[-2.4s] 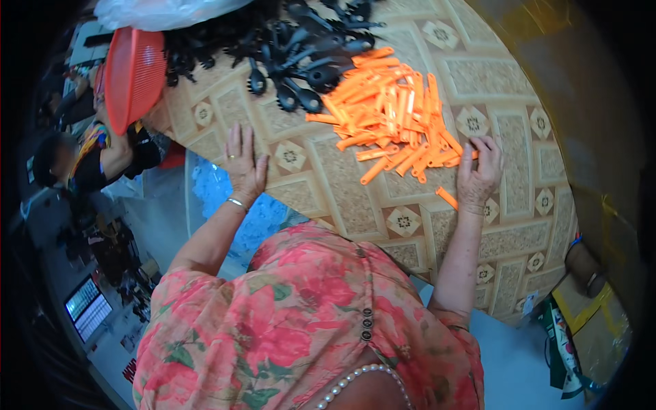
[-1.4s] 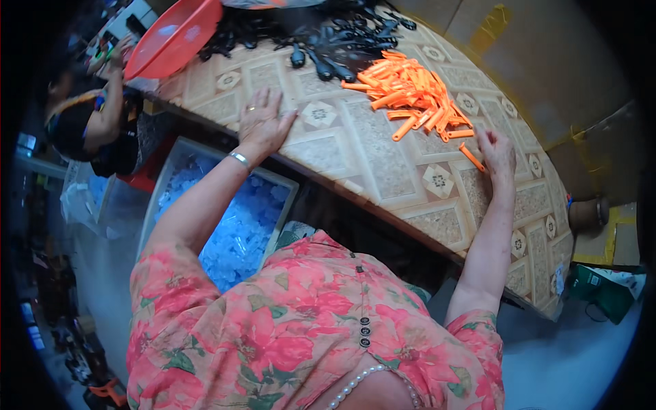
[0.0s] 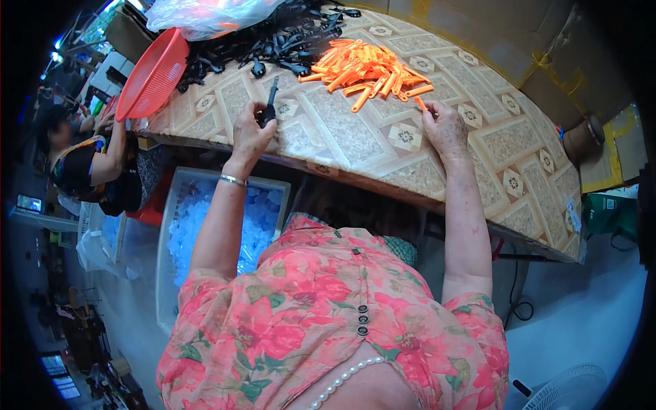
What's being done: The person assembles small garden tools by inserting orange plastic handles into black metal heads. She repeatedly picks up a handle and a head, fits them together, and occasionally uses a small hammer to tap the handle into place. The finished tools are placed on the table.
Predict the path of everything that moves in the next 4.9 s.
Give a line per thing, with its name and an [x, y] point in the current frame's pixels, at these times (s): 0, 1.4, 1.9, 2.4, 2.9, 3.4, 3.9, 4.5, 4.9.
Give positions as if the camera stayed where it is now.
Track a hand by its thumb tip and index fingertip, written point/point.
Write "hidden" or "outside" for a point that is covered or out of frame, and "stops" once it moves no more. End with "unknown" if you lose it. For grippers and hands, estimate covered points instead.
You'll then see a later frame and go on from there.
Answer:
black pasta server head: [269, 109] [343, 102] [327, 98] [333, 87] [321, 94] [316, 92] stops
orange plastic handle half: [422, 107] [380, 92] [378, 97] [376, 109] [369, 104] [363, 108] [364, 106] [360, 112] [362, 112]
left hand: [271, 119]/[266, 108] [321, 84]/[341, 95] [314, 95]/[324, 94] [325, 93]/[335, 92] [338, 106]/[343, 102] [340, 103]/[344, 96] [341, 105]/[349, 100] [341, 107]/[350, 104] [349, 113]/[356, 113]
right hand: [427, 111]/[427, 106] [387, 101]/[380, 87] [386, 106]/[379, 95] [371, 115]/[368, 108] [368, 110]/[364, 99] [369, 115]/[361, 100] [371, 114]/[369, 100] [368, 112]/[363, 104] [368, 111]/[360, 105]

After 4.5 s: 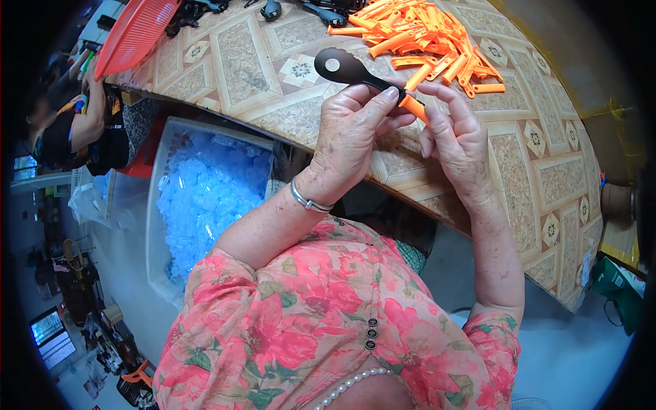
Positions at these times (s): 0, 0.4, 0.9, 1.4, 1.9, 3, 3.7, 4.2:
black pasta server head: [353, 71] [353, 70] [349, 81] [349, 79] [348, 77] [358, 84] [324, 77] [322, 83]
orange plastic handle half: [421, 112] [426, 117] [418, 118] [413, 123] [418, 127] [414, 124] [403, 99] [412, 105]
left hand: [390, 92]/[402, 87] [402, 104]/[410, 103] [390, 102]/[402, 99] [398, 113]/[402, 102] [396, 109]/[399, 99] [396, 113]/[407, 114] [353, 75]/[378, 70] [382, 99]/[391, 80]
right hand: [427, 108]/[419, 91] [429, 108]/[417, 93] [423, 111]/[413, 96] [413, 120]/[412, 97] [406, 124]/[408, 103] [409, 119]/[406, 117] [440, 101]/[421, 98] [415, 110]/[420, 115]

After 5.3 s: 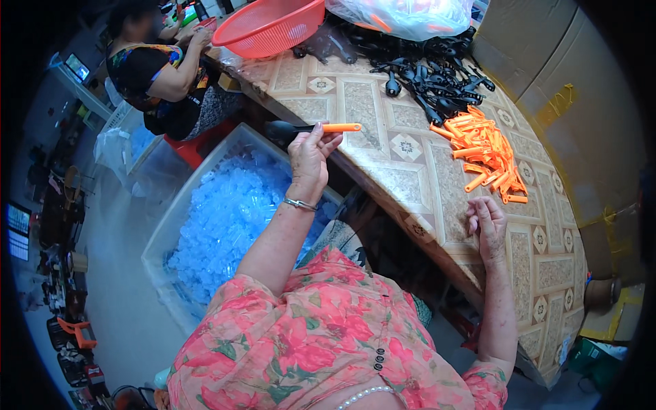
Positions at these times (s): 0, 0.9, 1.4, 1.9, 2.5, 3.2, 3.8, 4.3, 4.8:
black pasta server head: [287, 130] [330, 95] [326, 97] [329, 94] [329, 90] [327, 91] [345, 96] [354, 97] [352, 91]
orange plastic handle half: [339, 128] [377, 110] [375, 108] [379, 109] [376, 112] [360, 107] [382, 130] stops
orange plastic handle half: [380, 23] [380, 23] [380, 23] [380, 23] [380, 23] [380, 23] [380, 23] [380, 23] [412, 74]
bunch of black pasta server heads: [439, 87] [439, 87] [425, 87] [435, 107] [428, 112] stops
translucent plastic bag of orange parts: [402, 14] [402, 14] [402, 14] [402, 14] [402, 14] [402, 14] [402, 14] outside [399, 36]
left hand: [316, 121]/[323, 125] [360, 100]/[366, 100] [357, 98]/[364, 101] [360, 98]/[366, 100] [357, 98]/[358, 100] [343, 98]/[351, 99] [368, 114]/[370, 113] [377, 114]/[377, 115] [376, 112]/[376, 113]
right hand: [478, 201]/[470, 202] [415, 95]/[420, 71] [413, 98]/[404, 77] [427, 122]/[422, 100] [389, 133]/[393, 125] [383, 145]/[384, 137] [418, 87]/[422, 75] [419, 46]/[410, 23] [417, 102]/[413, 90]

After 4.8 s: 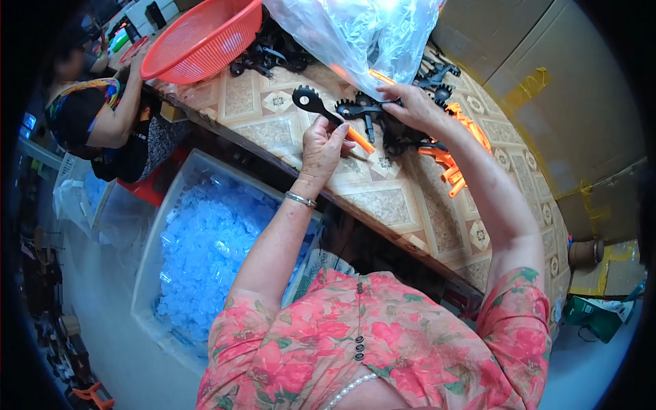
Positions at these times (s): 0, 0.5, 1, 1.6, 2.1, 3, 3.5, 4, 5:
black pasta server head: [315, 105] [318, 101] [270, 59] [327, 44] [475, 129] [483, 182] [488, 190] [485, 207] [468, 187]
orange plastic handle half: [359, 139] [359, 137] [326, 53] [376, 63] [484, 192] [493, 237] [491, 244] [487, 264] [480, 240]
orange plastic handle half: [382, 77] [377, 73] [382, 70] [414, 66] [497, 195] [501, 226] stops
left hand: [345, 125]/[345, 124] [348, 121]/[346, 121] [306, 49]/[306, 58] [365, 53]/[362, 53] [482, 166]/[483, 160] [488, 208]/[491, 213] [490, 218]/[493, 222] [485, 237]/[490, 237] [478, 208]/[479, 215]
right hand: [387, 104]/[381, 91] [417, 162]/[413, 139] [398, 83]/[396, 72] [421, 77]/[416, 76] [501, 210]/[504, 203] [488, 233]/[496, 223] [488, 237]/[492, 232] [481, 253]/[487, 254] [507, 246]/[512, 238]

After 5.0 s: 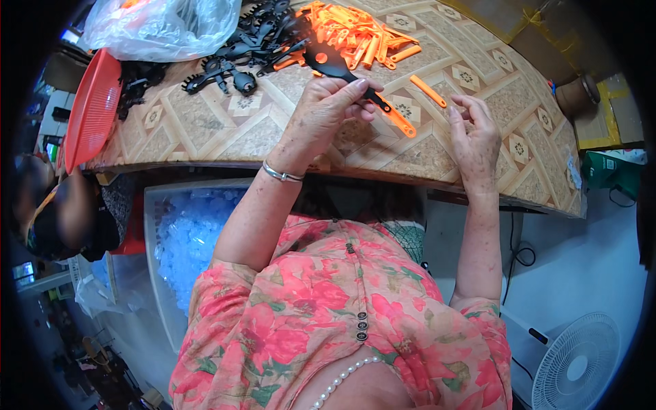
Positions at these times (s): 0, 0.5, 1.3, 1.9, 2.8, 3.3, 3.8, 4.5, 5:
black pasta server head: [337, 68] [342, 63] [341, 100] [342, 109] [345, 115] [344, 115] [341, 126] [337, 134] [336, 132]
orange plastic handle half: [397, 118] [399, 108] [400, 140] [404, 143] [405, 144] [402, 144] [406, 157] stops
orange plastic handle half: [428, 91] [425, 93] [406, 131] [405, 140] [402, 141] [399, 141] [402, 154] [407, 165] [405, 163]
left hand: [364, 82]/[379, 90] [369, 77]/[382, 85] [370, 111]/[385, 116] [373, 119]/[390, 123] [376, 125]/[392, 125] [376, 127]/[391, 126] [383, 149]/[389, 134] [385, 161]/[393, 144] [382, 155]/[391, 143]
right hand: [450, 110]/[454, 99] [438, 108]/[439, 103] [422, 143]/[420, 125] [413, 149]/[417, 131] [408, 152]/[415, 133] [404, 152]/[408, 132] [399, 161]/[402, 142] [394, 162]/[397, 150] [392, 157]/[396, 151]

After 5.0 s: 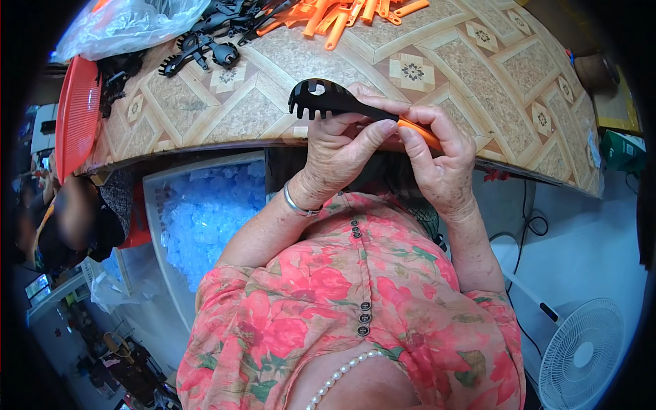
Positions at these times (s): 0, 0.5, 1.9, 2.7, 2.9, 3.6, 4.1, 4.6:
black pasta server head: [334, 100] [329, 77] [355, 80] [357, 67] [378, 49] [345, 69] [345, 73] [339, 65]
orange plastic handle half: [421, 131] [416, 119] [436, 117] [427, 106] [429, 99] [392, 118] [389, 121] [395, 107]
orange plastic handle half: [420, 135] [414, 123] [434, 120] [427, 108] [429, 99] [392, 118] [389, 121] [395, 107]
left hand: [392, 124]/[402, 110] [380, 108]/[386, 87] [405, 121]/[411, 97] [404, 111]/[405, 91] [389, 109]/[393, 93] [381, 104]/[387, 102] [382, 105]/[385, 109] [371, 93]/[381, 94]
right hand: [404, 127]/[408, 120] [396, 119]/[404, 109] [419, 116]/[416, 102] [413, 102]/[410, 99] [423, 101]/[416, 100] [395, 116]/[387, 121] [390, 113]/[386, 121] [400, 110]/[387, 109]

